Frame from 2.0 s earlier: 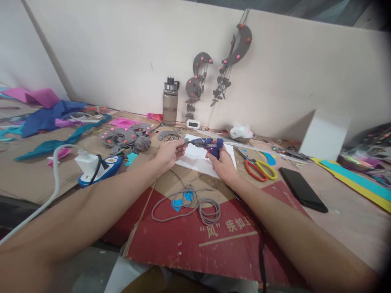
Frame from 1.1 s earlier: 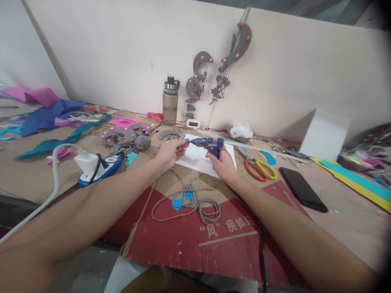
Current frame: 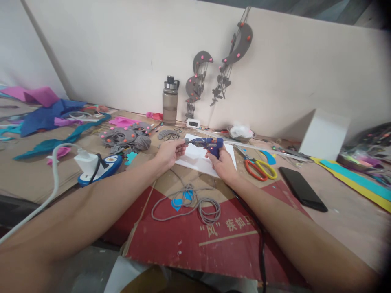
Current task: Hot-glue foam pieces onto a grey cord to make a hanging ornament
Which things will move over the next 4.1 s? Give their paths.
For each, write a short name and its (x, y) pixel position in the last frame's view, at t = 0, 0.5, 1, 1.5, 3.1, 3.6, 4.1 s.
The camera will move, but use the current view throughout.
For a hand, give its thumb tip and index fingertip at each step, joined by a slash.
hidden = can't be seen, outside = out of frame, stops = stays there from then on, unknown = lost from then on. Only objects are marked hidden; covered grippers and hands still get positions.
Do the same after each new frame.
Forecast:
blue hot glue gun: (210, 144) (210, 144) (213, 141) (224, 136) (212, 151) stops
scissors with red and yellow handles: (254, 164) (254, 164) (254, 164) (254, 164) (252, 163) (277, 173) (249, 143)
small grey foam piece: (186, 142) (186, 142) (183, 140) (185, 141) (194, 148) (193, 147) (195, 143)
left hand: (185, 141)/(185, 142) (185, 141)/(186, 142) (182, 140)/(182, 141) (184, 140)/(183, 142) (195, 147)/(192, 148) (196, 146)/(192, 146) (197, 144)/(193, 146)
right hand: (209, 153)/(208, 150) (209, 153)/(209, 150) (214, 150)/(213, 141) (220, 145)/(221, 142) (253, 166)/(258, 163) (275, 174)/(280, 173) (242, 158)/(242, 137)

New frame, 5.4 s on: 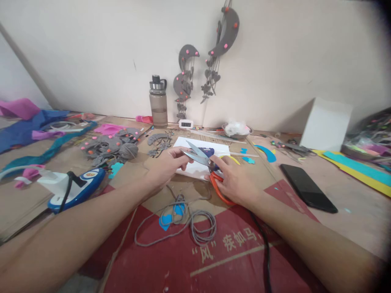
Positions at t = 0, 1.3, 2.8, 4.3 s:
left hand: (193, 159)/(194, 156) (192, 160)/(192, 162) (189, 153)/(187, 154) (189, 155)/(185, 155)
right hand: (208, 175)/(209, 160) (209, 175)/(209, 159) (221, 171)/(214, 155) (221, 171)/(214, 156)

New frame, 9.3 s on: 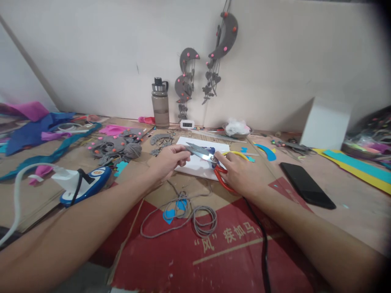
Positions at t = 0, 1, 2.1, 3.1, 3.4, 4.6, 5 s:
left hand: (193, 155)/(190, 157) (190, 154)/(189, 157) (191, 154)/(190, 156) (187, 148)/(189, 144) (184, 147)/(188, 142) (187, 145)/(186, 148) (189, 146)/(190, 146)

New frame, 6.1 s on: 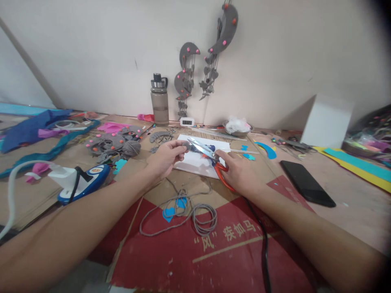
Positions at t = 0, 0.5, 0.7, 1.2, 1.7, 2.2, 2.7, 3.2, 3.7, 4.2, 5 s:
scissors with red and yellow handles: (216, 158) (216, 156) (216, 156) (216, 157) (216, 158) (217, 160) (218, 158) (216, 161) (215, 161) (219, 158) (244, 144)
small grey foam piece: (187, 146) (187, 146) (187, 146) (186, 147) (187, 148) (186, 146) (186, 145) (187, 146) (188, 147) (189, 148) (171, 138)
left hand: (189, 149)/(189, 146) (191, 149)/(189, 144) (190, 146)/(187, 145) (191, 149)/(189, 147) (190, 150)/(189, 148) (189, 149)/(185, 150) (187, 147)/(186, 146) (191, 149)/(190, 149) (191, 150)/(191, 150) (191, 150)/(192, 147) (174, 138)/(171, 137)
right hand: (222, 164)/(216, 153) (225, 164)/(218, 151) (225, 163)/(218, 151) (225, 163)/(218, 153) (226, 165)/(217, 154) (225, 165)/(218, 154) (223, 163)/(218, 151) (222, 167)/(216, 156) (222, 167)/(217, 156) (222, 163)/(219, 153) (240, 148)/(243, 143)

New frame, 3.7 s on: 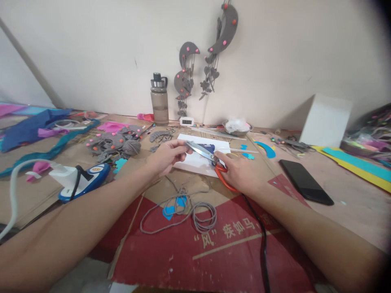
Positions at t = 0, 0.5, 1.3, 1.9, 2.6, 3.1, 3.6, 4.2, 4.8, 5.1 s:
scissors with red and yellow handles: (215, 160) (219, 157) (243, 143) (254, 148) (259, 151) (255, 152) (233, 133) stops
small grey foam piece: (188, 146) (189, 147) (171, 137) (154, 129) (156, 134) hidden hidden hidden hidden hidden
left hand: (191, 149)/(190, 149) (191, 149)/(191, 146) (174, 138)/(171, 136) (154, 127)/(152, 127) (160, 133)/(155, 136) (168, 146)/(163, 145) (163, 145)/(160, 151) (160, 141)/(161, 141) stops
right hand: (222, 166)/(216, 155) (222, 162)/(219, 152) (239, 147)/(242, 142) (253, 151)/(260, 148) (257, 154)/(265, 155) (255, 159)/(260, 159) (222, 136)/(222, 138) (170, 140)/(169, 140) (175, 133)/(173, 136) (180, 135)/(179, 139)

